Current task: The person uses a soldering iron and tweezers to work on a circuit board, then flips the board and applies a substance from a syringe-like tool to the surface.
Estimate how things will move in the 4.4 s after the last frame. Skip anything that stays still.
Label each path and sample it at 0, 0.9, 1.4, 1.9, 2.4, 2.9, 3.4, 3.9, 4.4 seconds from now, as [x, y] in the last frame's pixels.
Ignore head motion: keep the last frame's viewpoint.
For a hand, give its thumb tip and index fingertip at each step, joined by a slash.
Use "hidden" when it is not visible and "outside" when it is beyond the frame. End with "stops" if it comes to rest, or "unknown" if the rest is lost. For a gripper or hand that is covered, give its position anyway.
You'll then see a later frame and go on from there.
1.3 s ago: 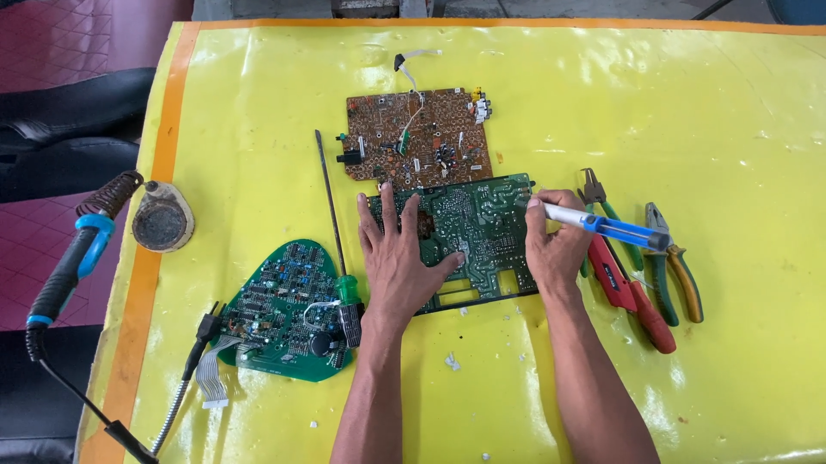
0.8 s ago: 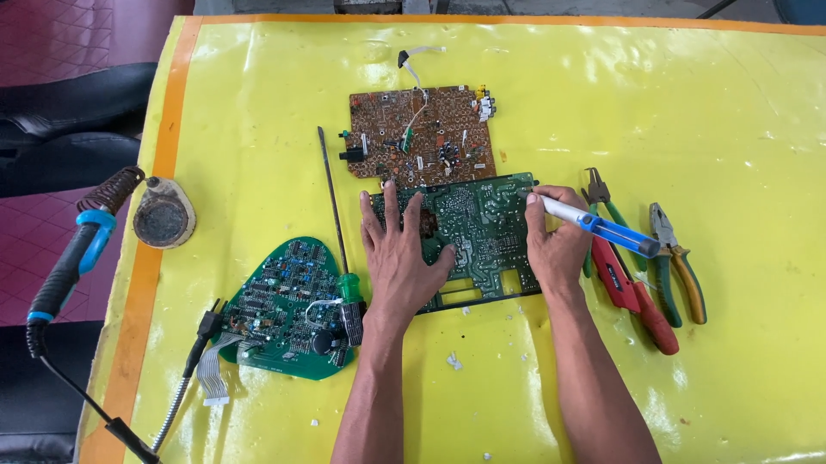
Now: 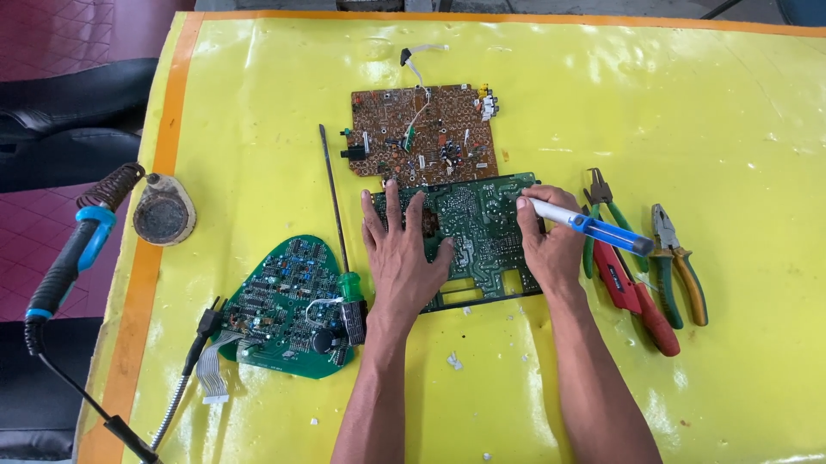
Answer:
blue and white desoldering pump: [587, 226] [585, 225] [576, 231] [577, 232] [581, 220] [603, 217] [613, 205] [619, 214] [627, 201]
left hand: [450, 245]/[420, 198] [463, 246]/[420, 195] [454, 239]/[419, 196] [474, 255]/[422, 196] [472, 259]/[423, 196] [460, 249]/[424, 198] [451, 250]/[425, 199] [470, 262]/[428, 197] [454, 264]/[429, 200]
right hand: [521, 199]/[522, 198] [514, 201]/[517, 194] [513, 199]/[517, 190] [512, 204]/[512, 200] [510, 212]/[509, 213] [531, 206]/[527, 208] [540, 204]/[534, 207] [549, 199]/[547, 202] [552, 205]/[549, 210]

